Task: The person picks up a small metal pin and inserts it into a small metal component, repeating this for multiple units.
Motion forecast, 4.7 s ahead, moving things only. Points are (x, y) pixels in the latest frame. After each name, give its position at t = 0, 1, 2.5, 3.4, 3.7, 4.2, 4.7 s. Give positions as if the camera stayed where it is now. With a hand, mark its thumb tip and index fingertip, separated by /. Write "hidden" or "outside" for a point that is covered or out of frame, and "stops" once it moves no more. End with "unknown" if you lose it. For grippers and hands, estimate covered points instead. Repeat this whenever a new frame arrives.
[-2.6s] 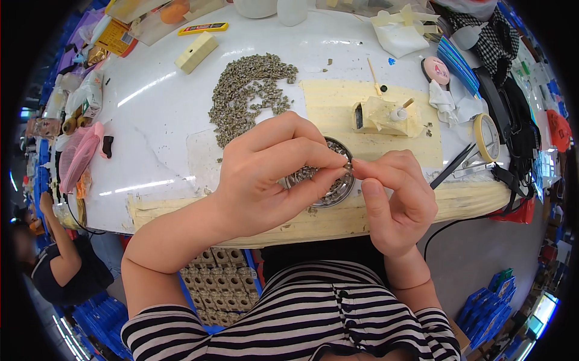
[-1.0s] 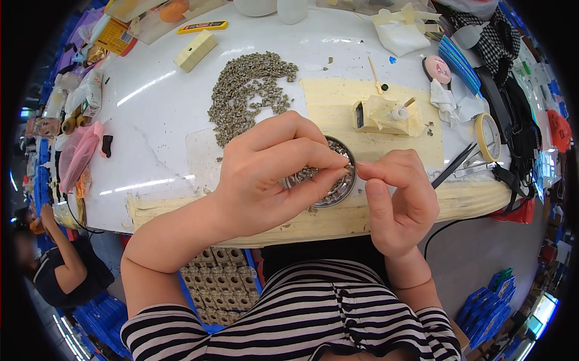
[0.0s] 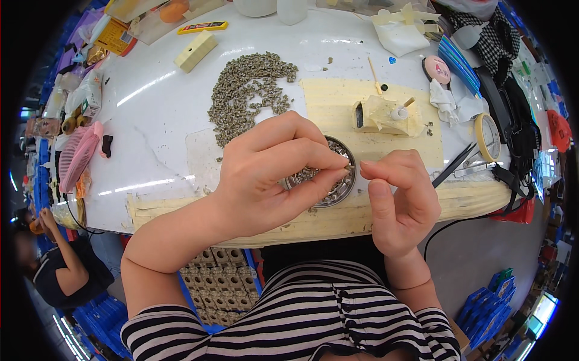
small metal component: hidden hidden hidden (335, 146) (340, 153) (344, 156) (341, 151)
left hand: (329, 170)/(340, 161) (332, 174)/(342, 165) (280, 107)/(278, 101) (319, 147)/(326, 134) (325, 160)/(328, 147) (327, 167)/(333, 152) (321, 159)/(328, 147)
right hand: (359, 181)/(361, 166) (361, 178)/(363, 165) (368, 186)/(366, 174) (350, 161)/(354, 150) (347, 158)/(352, 150) (350, 156)/(358, 149) (351, 161)/(352, 144)

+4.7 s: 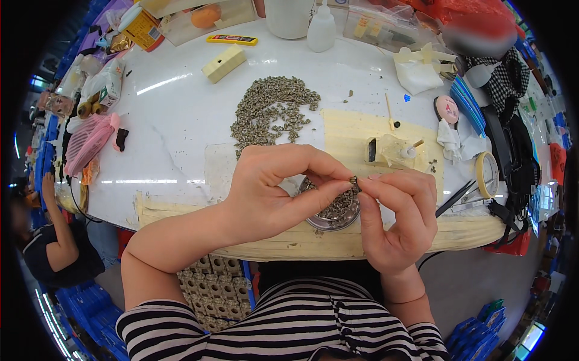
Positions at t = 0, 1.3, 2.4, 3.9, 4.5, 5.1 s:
left hand: (335, 187)/(342, 177) (337, 196)/(343, 185) (334, 188)/(340, 178) (339, 187)/(346, 181) (342, 190)/(348, 181) (340, 195)/(351, 187)

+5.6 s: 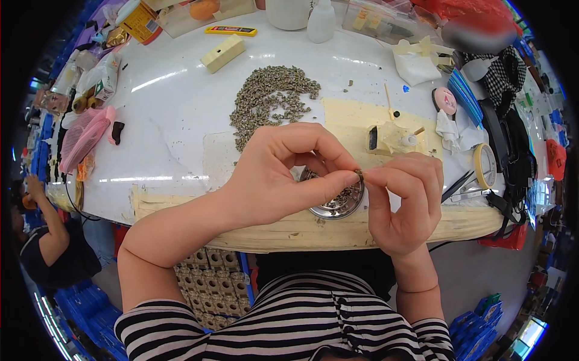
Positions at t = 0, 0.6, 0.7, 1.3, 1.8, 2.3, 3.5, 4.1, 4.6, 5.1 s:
needle tool with wooden handle: (418, 132) (418, 132) (418, 132) (433, 165) (399, 175) (396, 178) (396, 183) (444, 149) (421, 142) (421, 142)
right hand: (363, 174)/(371, 169) (433, 145)/(441, 139) (431, 133)/(438, 125) (428, 162)/(438, 160) (416, 175)/(407, 164) (413, 177)/(404, 167) (389, 186)/(403, 175) (448, 146)/(453, 150) (390, 181)/(393, 171) (357, 189)/(367, 179)

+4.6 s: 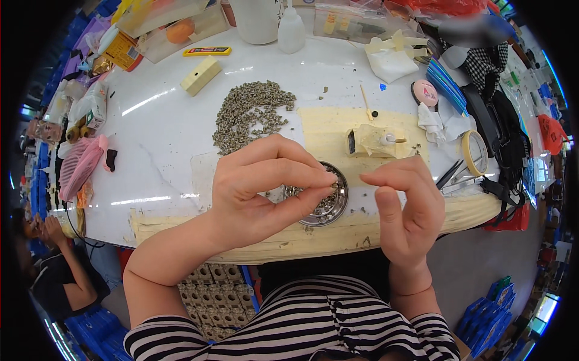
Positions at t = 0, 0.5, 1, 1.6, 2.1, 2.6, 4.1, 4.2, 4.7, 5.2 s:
small metal component: (335, 185) (338, 188) (340, 190) (337, 186) (340, 196) (343, 195) (342, 191) (342, 193) (343, 196) (345, 207)
left hand: (317, 192)/(328, 182) (321, 192)/(330, 183) (322, 194)/(331, 185) (319, 193)/(329, 183) (321, 202)/(332, 195) (324, 199)/(334, 193) (325, 196)/(334, 188) (326, 199)/(334, 190) (325, 203)/(335, 192) (332, 215)/(338, 206)
right hand: (371, 183)/(373, 173) (340, 195)/(347, 184) (336, 197)/(338, 184) (338, 199)/(343, 183) (337, 198)/(348, 194) (341, 190)/(348, 191) (341, 190)/(348, 191) (341, 191)/(349, 192) (339, 203)/(345, 191) (337, 208)/(350, 204)

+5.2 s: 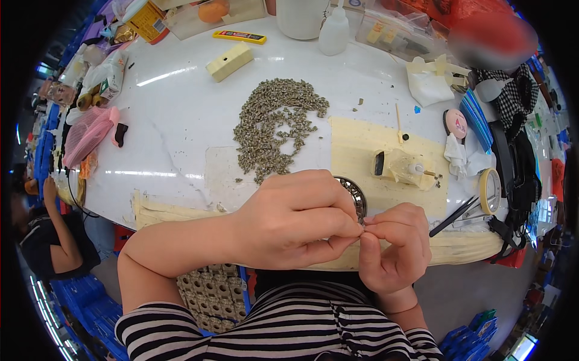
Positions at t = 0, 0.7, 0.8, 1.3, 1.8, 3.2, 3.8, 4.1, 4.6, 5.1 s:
left hand: (347, 235)/(357, 229) (349, 232)/(357, 227) (348, 231)/(357, 227) (345, 229)/(357, 225) (348, 230)/(358, 227) (345, 227)/(354, 223) (348, 230)/(359, 225) (347, 227)/(356, 223) (344, 223)/(357, 218) (350, 224)/(362, 216)
right hand: (353, 229)/(368, 228) (355, 227)/(365, 225) (359, 224)/(364, 224) (356, 229)/(369, 223) (357, 226)/(366, 219) (358, 225)/(370, 219) (359, 226)/(369, 216) (355, 231)/(368, 226) (359, 223)/(366, 211) (364, 220)/(372, 217)

